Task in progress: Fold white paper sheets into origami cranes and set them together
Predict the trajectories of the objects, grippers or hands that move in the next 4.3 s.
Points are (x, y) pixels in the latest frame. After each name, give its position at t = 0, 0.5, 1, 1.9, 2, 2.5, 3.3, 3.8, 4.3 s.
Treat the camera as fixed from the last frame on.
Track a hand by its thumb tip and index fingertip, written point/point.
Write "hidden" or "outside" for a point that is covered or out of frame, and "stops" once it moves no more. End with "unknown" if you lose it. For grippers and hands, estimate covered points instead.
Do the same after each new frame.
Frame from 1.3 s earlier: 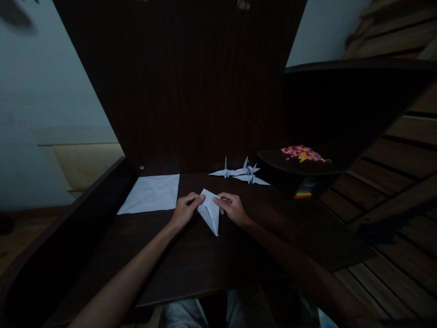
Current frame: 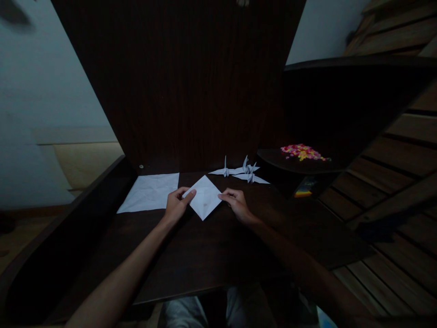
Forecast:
partly folded white origami paper: (203, 197) (203, 193) (206, 192) (206, 205) (206, 207) (207, 209) stops
left hand: (197, 191)/(196, 193) (195, 190)/(194, 191) (197, 195)/(196, 193) (199, 201)/(199, 195) (197, 203)/(199, 196) (200, 220)/(202, 208) (200, 212)/(201, 210) (195, 205)/(202, 203) (196, 211)/(204, 196)
right hand: (219, 196)/(222, 200) (219, 192)/(220, 196) (227, 187)/(219, 189) (217, 201)/(215, 191) (218, 203)/(213, 199) (216, 215)/(211, 207) (216, 216)/(212, 208) (216, 217)/(212, 206) (217, 211)/(210, 204)

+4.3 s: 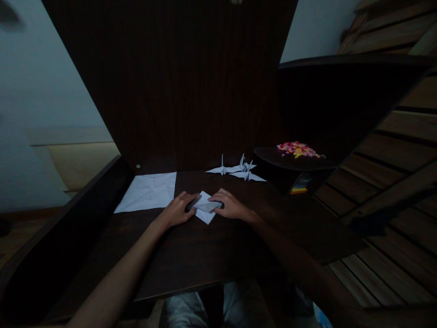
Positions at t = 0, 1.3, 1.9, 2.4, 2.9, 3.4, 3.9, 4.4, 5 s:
left hand: (194, 209)/(201, 195) (201, 208)/(205, 198) (200, 211)/(202, 197) (199, 206)/(202, 196) (201, 205)/(202, 195) (203, 207)/(203, 193) (203, 207)/(202, 193) (205, 209)/(207, 203) (198, 208)/(204, 200)
right hand: (214, 209)/(207, 203) (209, 203)/(210, 199) (210, 201)/(212, 199) (208, 207)/(211, 198) (208, 210)/(211, 197) (214, 202)/(213, 197) (209, 204)/(212, 196) (210, 205)/(212, 195) (212, 205)/(210, 195)

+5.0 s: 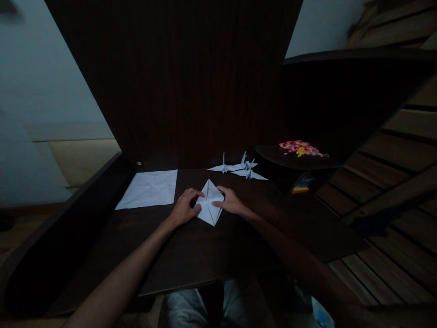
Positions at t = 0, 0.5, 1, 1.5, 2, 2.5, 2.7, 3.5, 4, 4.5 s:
left hand: (199, 206)/(204, 198) (202, 210)/(210, 200) (201, 210)/(208, 197) (203, 206)/(207, 198) (206, 208)/(205, 196) (206, 206)/(205, 194) (201, 199)/(204, 191) (196, 198)/(198, 190) (194, 197)/(196, 195) (194, 197)/(195, 192)
right hand: (213, 203)/(211, 193) (213, 197)/(211, 195) (216, 192)/(214, 190) (218, 196)/(213, 191) (217, 193)/(214, 190) (212, 200)/(211, 193) (211, 201)/(210, 195) (212, 205)/(207, 202) (210, 203)/(205, 202) (209, 204)/(206, 199)

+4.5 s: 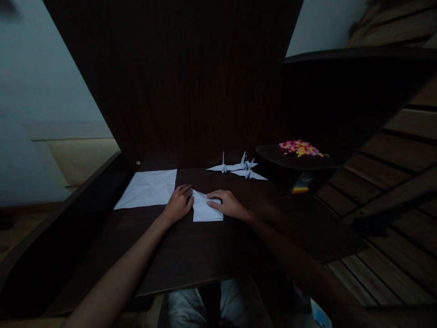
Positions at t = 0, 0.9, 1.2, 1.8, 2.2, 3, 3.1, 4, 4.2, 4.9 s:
partly folded white origami paper: (206, 207) (206, 207) (207, 207) (207, 207) (209, 207) (209, 204) (209, 204) (203, 205) (201, 198) (205, 203)
left hand: (193, 197)/(194, 192) (193, 197)/(192, 188) (193, 200)/(198, 194) (204, 214)/(200, 191) (205, 212)/(206, 195) (203, 206)/(204, 203) (202, 205)/(205, 203) (198, 196)/(196, 200) (196, 192)/(194, 194) (199, 192)/(201, 195)
right hand: (208, 204)/(205, 199) (210, 205)/(206, 203) (210, 204)/(206, 204) (211, 205)/(207, 196) (211, 203)/(210, 196) (212, 197)/(211, 193) (211, 197)/(210, 194) (225, 182)/(217, 181) (220, 184)/(219, 180) (211, 200)/(211, 198)

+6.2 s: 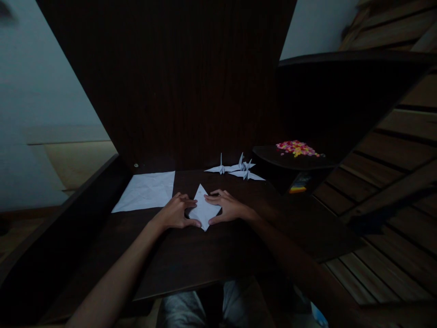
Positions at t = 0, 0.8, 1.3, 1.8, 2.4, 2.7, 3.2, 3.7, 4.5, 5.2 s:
left hand: (199, 227)/(201, 208) (192, 215)/(201, 200) (198, 207)/(201, 199) (194, 212)/(202, 201) (194, 211)/(202, 203) (198, 210)/(202, 201) (203, 209)/(203, 199) (201, 205)/(200, 202) (201, 207)/(201, 203) (208, 214)/(214, 208)
right hand: (211, 225)/(202, 199) (211, 225)/(202, 200) (205, 210)/(201, 201) (210, 203)/(211, 202) (210, 203)/(211, 201) (210, 203)/(211, 199) (210, 203)/(212, 197) (209, 194)/(210, 195) (211, 209)/(209, 190) (212, 201)/(210, 194)

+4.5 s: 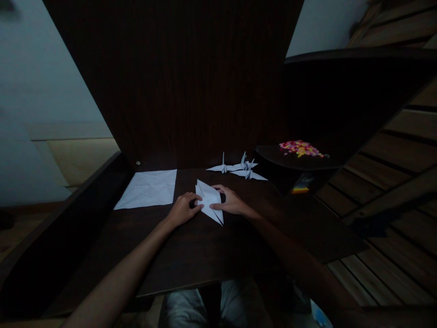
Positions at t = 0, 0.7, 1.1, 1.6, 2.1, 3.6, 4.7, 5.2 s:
partly folded white origami paper: (210, 201) (211, 203) (216, 206) (219, 208) (217, 207) (210, 206) (207, 204) (207, 204)
left hand: (203, 206)/(203, 202) (209, 212)/(216, 207) (212, 219)/(221, 213) (215, 223)/(223, 215) (217, 220)/(221, 217) (208, 209)/(205, 193) (207, 209)/(201, 193) (207, 208)/(200, 193)
right hand: (212, 208)/(211, 189) (214, 200)/(211, 193) (214, 195)/(210, 192) (213, 192)/(210, 192) (216, 185)/(210, 186) (212, 206)/(203, 198) stops

